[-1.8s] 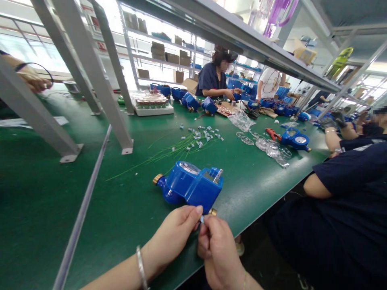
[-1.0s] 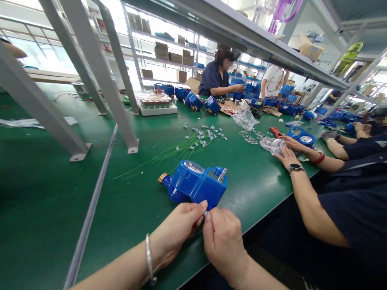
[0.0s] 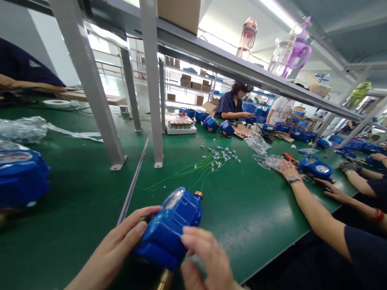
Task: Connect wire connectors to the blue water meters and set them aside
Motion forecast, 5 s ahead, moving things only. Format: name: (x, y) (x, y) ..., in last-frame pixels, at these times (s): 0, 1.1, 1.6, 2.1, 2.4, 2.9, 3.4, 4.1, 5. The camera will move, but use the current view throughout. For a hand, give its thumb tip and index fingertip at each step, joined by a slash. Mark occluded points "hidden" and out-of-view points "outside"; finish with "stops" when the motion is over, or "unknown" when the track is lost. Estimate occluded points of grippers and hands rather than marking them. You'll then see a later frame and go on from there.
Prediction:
blue water meter: (171, 228) (181, 219) (184, 223) stops
small connector with green wire: hidden (275, 202) (309, 245) (263, 240) (213, 253) (168, 283) (160, 283) (159, 284) (172, 279)
left hand: (144, 222)/(155, 211) (162, 197)/(177, 197) (166, 287)/(169, 251) unknown
right hand: (197, 236)/(191, 218) (273, 203)/(274, 194) (303, 250)/(310, 239) (264, 251)/(261, 238) outside (177, 265)/(176, 259) (172, 262)/(169, 262) (163, 265)/(165, 265) (197, 270)/(176, 250)

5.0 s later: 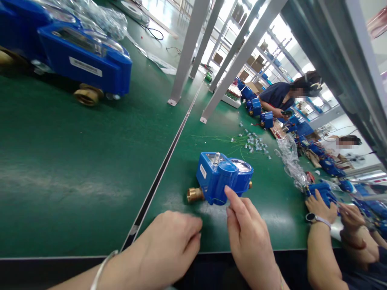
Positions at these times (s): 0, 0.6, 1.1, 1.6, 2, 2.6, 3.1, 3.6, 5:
small connector with green wire: (206, 209) hidden hidden (244, 208) (242, 217) (236, 218) (235, 221) (233, 226) (225, 229)
right hand: (233, 216)/(225, 192) (239, 234)/(242, 214) (199, 196)/(195, 183) (245, 213)/(243, 202) (243, 221)/(245, 212) (239, 229)/(249, 213) (237, 234)/(247, 215) (236, 240)/(248, 217) (225, 240)/(226, 228)

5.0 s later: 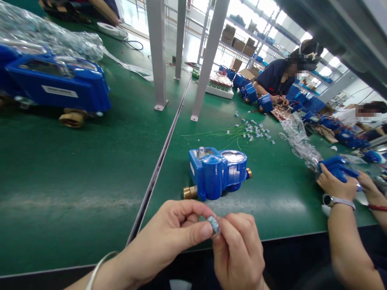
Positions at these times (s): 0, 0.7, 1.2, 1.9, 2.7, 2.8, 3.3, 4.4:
small connector with green wire: (213, 226) (207, 223) (204, 225) (207, 233) (198, 235) (197, 235) (196, 229) (196, 220)
left hand: (215, 229)/(215, 223) (207, 221)/(213, 232) (203, 225)/(208, 232) (204, 235)/(210, 242) (193, 225)/(190, 249) (195, 221)/(189, 246) (198, 213)/(188, 239) (198, 202)/(192, 229)
right hand: (216, 236)/(215, 224) (211, 228)/(210, 246) (210, 234)/(203, 232) (210, 228)/(211, 258) (199, 237)/(194, 251) (199, 243)/(192, 239) (199, 236)/(193, 233) (198, 229)/(193, 220)

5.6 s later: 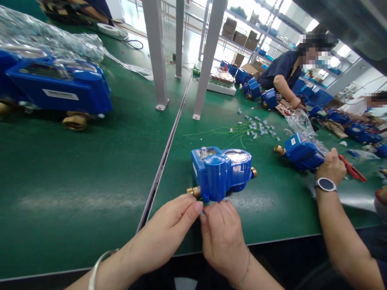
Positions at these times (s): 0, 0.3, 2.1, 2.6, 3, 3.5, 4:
blue water meter: (220, 172) (220, 172) (220, 172) (220, 191) (134, 174) (130, 146) (119, 126)
blue water meter: (62, 88) (62, 88) (62, 88) (62, 88) (62, 88) (62, 88) (40, 96)
blue water meter: (6, 74) (6, 74) (6, 74) (6, 74) (6, 74) (6, 74) outside
small connector with green wire: (201, 213) hidden (201, 204) hidden hidden hidden hidden
left hand: (203, 205)/(204, 217) (203, 206)/(202, 221) (200, 183)/(191, 179) (217, 239)/(199, 178) (152, 203)/(115, 172) (97, 166)/(72, 130) (15, 104)/outside
right hand: (205, 218)/(199, 216) (206, 221)/(200, 223) (225, 212)/(214, 214) unknown

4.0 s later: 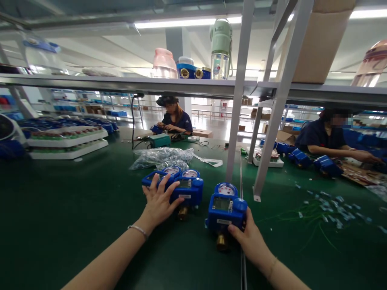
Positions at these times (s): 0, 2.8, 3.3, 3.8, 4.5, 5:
blue water meter: (226, 211) (206, 178) stops
blue water meter: (187, 189) hidden (177, 170) stops
blue water meter: (156, 182) hidden hidden hidden hidden (184, 188)
small connector with green wire: hidden hidden hidden hidden (361, 226) (326, 268)
right hand: (231, 223)/(242, 203) outside unknown

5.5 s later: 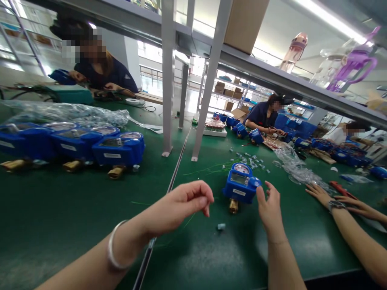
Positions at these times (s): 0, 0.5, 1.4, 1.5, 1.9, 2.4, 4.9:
blue water meter: (241, 184) (241, 184) (264, 192) (264, 190) (260, 204) stops
small connector with green wire: (221, 227) (232, 259) (246, 240) (247, 237) (259, 248) (284, 252) (293, 266)
left hand: (210, 203)/(213, 206) (206, 240)/(209, 220) (249, 173)/(256, 174) (248, 176)/(255, 176) (248, 216)/(253, 206) (264, 229)/(264, 233) unknown

